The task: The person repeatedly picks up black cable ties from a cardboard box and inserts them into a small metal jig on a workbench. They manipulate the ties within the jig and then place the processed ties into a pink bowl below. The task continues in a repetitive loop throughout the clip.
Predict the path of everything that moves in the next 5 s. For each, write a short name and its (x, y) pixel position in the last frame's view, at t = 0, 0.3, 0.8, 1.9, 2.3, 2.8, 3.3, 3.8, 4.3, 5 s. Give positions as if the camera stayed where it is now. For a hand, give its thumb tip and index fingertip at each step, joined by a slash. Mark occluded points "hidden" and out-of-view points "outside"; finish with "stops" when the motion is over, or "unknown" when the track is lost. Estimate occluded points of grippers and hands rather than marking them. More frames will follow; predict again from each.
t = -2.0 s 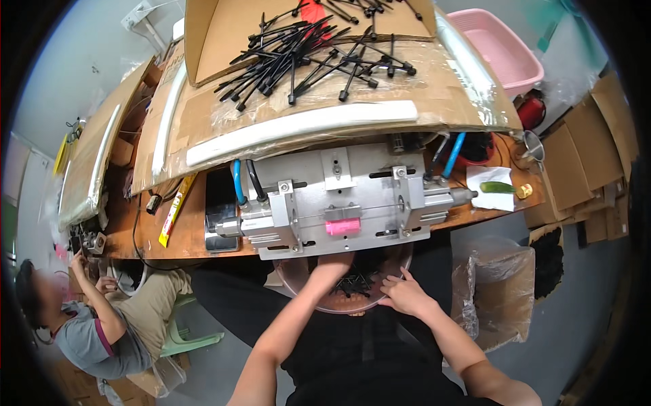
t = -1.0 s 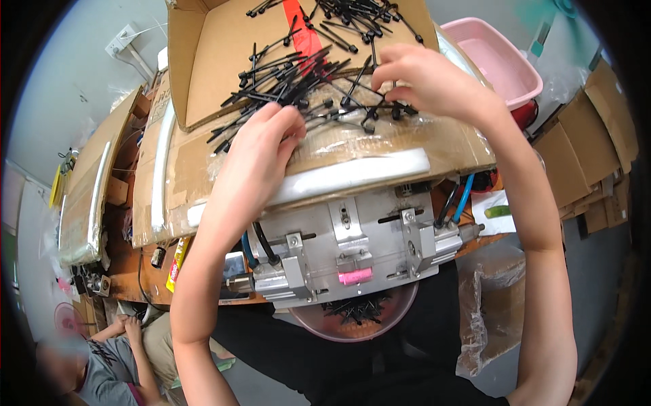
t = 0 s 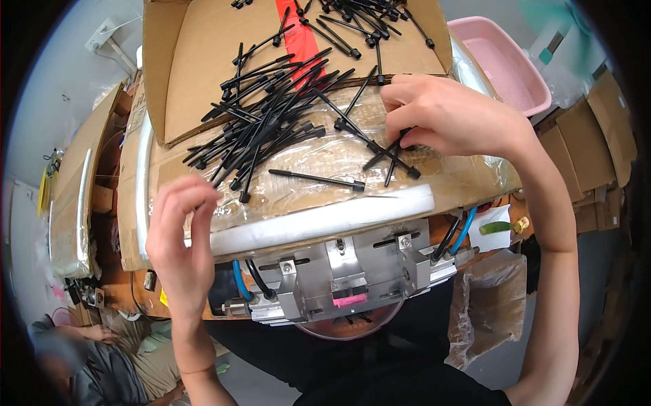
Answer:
black plastic tie: (232, 162) (227, 194) (226, 192) (251, 256) (273, 261) (316, 271) (346, 277) (351, 275) (354, 295) hidden
black plastic tie: hidden hidden hidden (327, 106) (372, 110) (461, 127) (566, 170) (518, 288) (369, 304) (341, 325)
left hand: (208, 202)/(211, 195) (216, 229)/(216, 225) (227, 222)/(224, 216) (287, 293)/(248, 266) (308, 305)/(269, 287) (301, 316)/(262, 297) (354, 322)/(351, 294) (349, 319)/(354, 289) (349, 333)/(338, 304) (254, 210)/(248, 192)
right hand: (409, 144)/(402, 135) (377, 90)/(378, 83) (367, 112)/(368, 100) (364, 102)/(356, 90) (393, 95)/(390, 88) (365, 60)/(344, 43) (576, 186)/(569, 145) (511, 303)/(524, 264) (371, 323)/(373, 302) (372, 254)/(373, 244)

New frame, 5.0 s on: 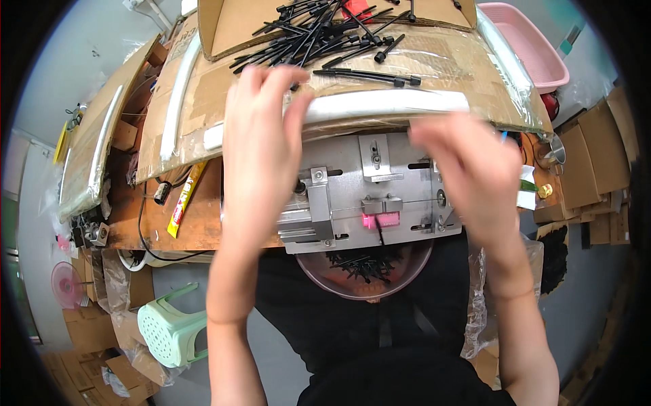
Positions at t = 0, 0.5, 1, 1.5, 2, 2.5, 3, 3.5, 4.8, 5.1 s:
black plastic tie: hidden (313, 70) (385, 200) (384, 201) (386, 215) (392, 209) hidden hidden hidden hidden
black plastic tie: hidden hidden (532, 88) (527, 141) (408, 220) (397, 218) (388, 216) hidden hidden hidden
black plastic tie: hidden hidden hidden hidden hidden hidden hidden (333, 65) (368, 237) hidden
black plastic tie: (372, 76) (372, 76) (372, 76) (372, 76) (372, 76) (372, 76) (372, 76) (401, 77) (386, 216) (384, 217)
left hand: (302, 95)/(299, 77) (293, 117)/(303, 93) (387, 256)/(389, 210) (383, 259)/(386, 214) (378, 274)/(374, 220) (371, 279)/(366, 229) (347, 246)/(351, 191) (306, 95)/(315, 78) (368, 282)/(365, 233) (302, 159)/(306, 119)
right hand: (419, 147)/(422, 130) (436, 40)/(429, 29) (551, 139)/(537, 103) (511, 193)/(521, 175) (400, 262)/(411, 224) (387, 256)/(396, 219) (384, 262)/(386, 220) (439, 68)/(432, 56) (385, 258)/(387, 218) (409, 190)/(403, 152)

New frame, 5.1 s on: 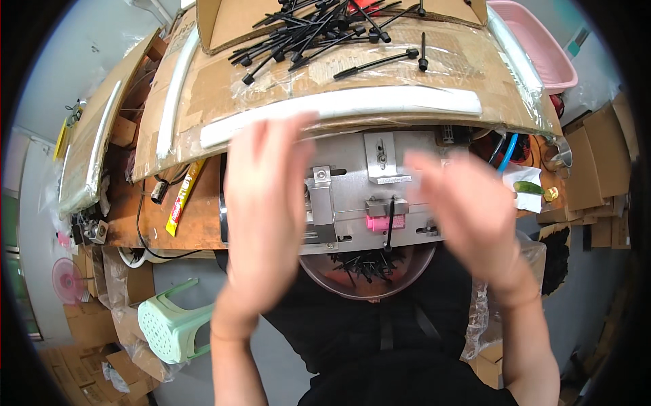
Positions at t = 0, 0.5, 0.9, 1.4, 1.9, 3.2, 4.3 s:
black plastic tie: hidden (302, 85) (300, 89) (390, 201) hidden hidden hidden
black plastic tie: hidden (429, 7) (547, 47) (545, 127) (394, 223) hidden hidden
black plastic tie: hidden hidden hidden hidden hidden (499, 63) (396, 219)
black plastic tie: hidden hidden hidden hidden hidden (287, 77) (295, 111)
left hand: (301, 158)/(306, 115) (286, 92)/(287, 78) (322, 146)/(324, 121) (381, 262)/(397, 218) (360, 284)/(365, 236) (375, 273)/(385, 231) (280, 201)/(296, 133)
right hand: (418, 193)/(413, 152) (462, 8)/(453, 9) (562, 69)/(543, 40) (549, 183)/(550, 157) (395, 266)/(397, 226) (531, 102)/(509, 68) (416, 246)/(413, 211)

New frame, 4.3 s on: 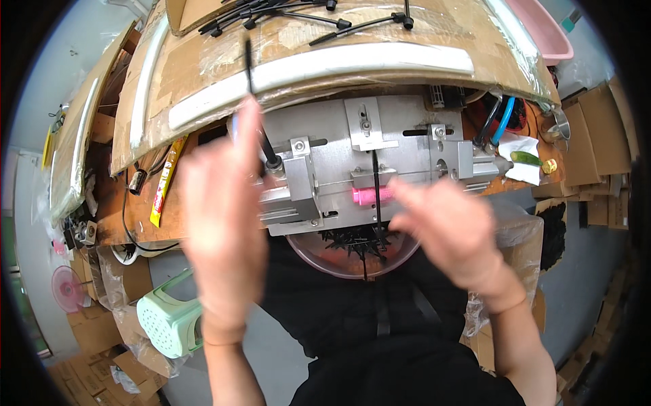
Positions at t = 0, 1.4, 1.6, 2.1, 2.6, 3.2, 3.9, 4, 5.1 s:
black smartphone: (211, 183) (211, 183) (211, 183) (211, 183) (211, 183) (211, 183) (211, 183) (211, 183) (207, 168)
black plastic tie: (358, 28) (369, 192) (370, 194) hidden hidden hidden hidden hidden hidden
black plastic tie: hidden (309, 16) (329, 140) (371, 176) hidden hidden hidden hidden hidden
black plastic tie: hidden hidden hidden hidden hidden (322, 15) (371, 171) (372, 171) hidden
black plastic tie: hidden hidden hidden hidden hidden hidden (537, 68) (535, 83) hidden
left hand: (246, 180)/(252, 103) (310, 68)/(310, 48) (327, 242)/(345, 188) (366, 245)/(372, 191) (263, 23)/outside (267, 68)/(273, 52) (380, 238)/(379, 187) (380, 239)/(379, 187) (219, 192)/(185, 167)
right hand: (402, 219)/(394, 179) (365, 241)/(368, 200) (379, 249)/(391, 194) (414, 242)/(438, 185) (344, 2)/outside unknown

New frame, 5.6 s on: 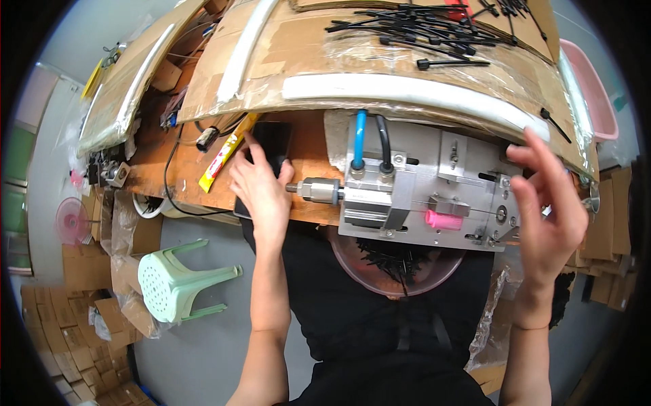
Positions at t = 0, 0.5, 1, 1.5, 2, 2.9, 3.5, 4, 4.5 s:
black smartphone: (267, 162) (272, 175) stops
black plastic tie: hidden hidden hidden (430, 180) (448, 201) hidden hidden hidden hidden
black plastic tie: hidden hidden hidden (601, 116) (576, 171) (447, 229) hidden hidden hidden
black plastic tie: (453, 64) (453, 64) (453, 64) (453, 64) (453, 64) (453, 64) (492, 71) (443, 79) (443, 202)
left hand: (283, 163)/(245, 132) (382, 32)/(392, 24) (420, 21)/(430, 14) (418, 242)/(438, 208) (425, 257)/(449, 217) (410, 259)/(425, 206) (445, 76)/(454, 68) (402, 123)/(437, 94) (430, 259)/(449, 219)
right hand: (505, 175)/(524, 126) (443, 46)/(443, 36) (512, 29)/(507, 20) (617, 141)/(604, 114) (554, 229)/(563, 197) (436, 277)/(450, 247) (436, 293)/(437, 272) (478, 24)/(474, 18) (599, 109)/(591, 93)

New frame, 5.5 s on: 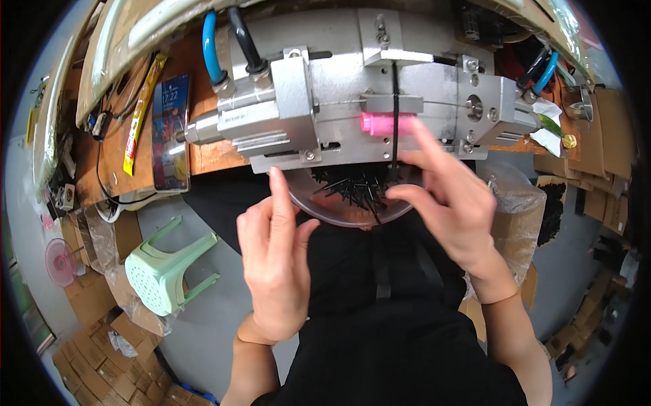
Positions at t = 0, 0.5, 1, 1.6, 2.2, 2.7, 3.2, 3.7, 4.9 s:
black plastic tie: hidden hidden (410, 224) (396, 239) (381, 256) (484, 222) hidden hidden hidden
left hand: (303, 225)/(277, 168) (280, 229)/(270, 188) (388, 241)/(401, 209) (403, 218)/(422, 222) (362, 194)/(365, 258) (424, 288)/(460, 198) (426, 211)/(428, 193) (386, 226)/(380, 216) unknown
right hand: (404, 188)/(413, 133) (357, 187)/(358, 182) (408, 262)/(397, 253) (411, 276)/(396, 263) (371, 258)/(358, 273) (465, 245)/(454, 221) (552, 97)/(557, 95) (546, 77)/(551, 73) unknown

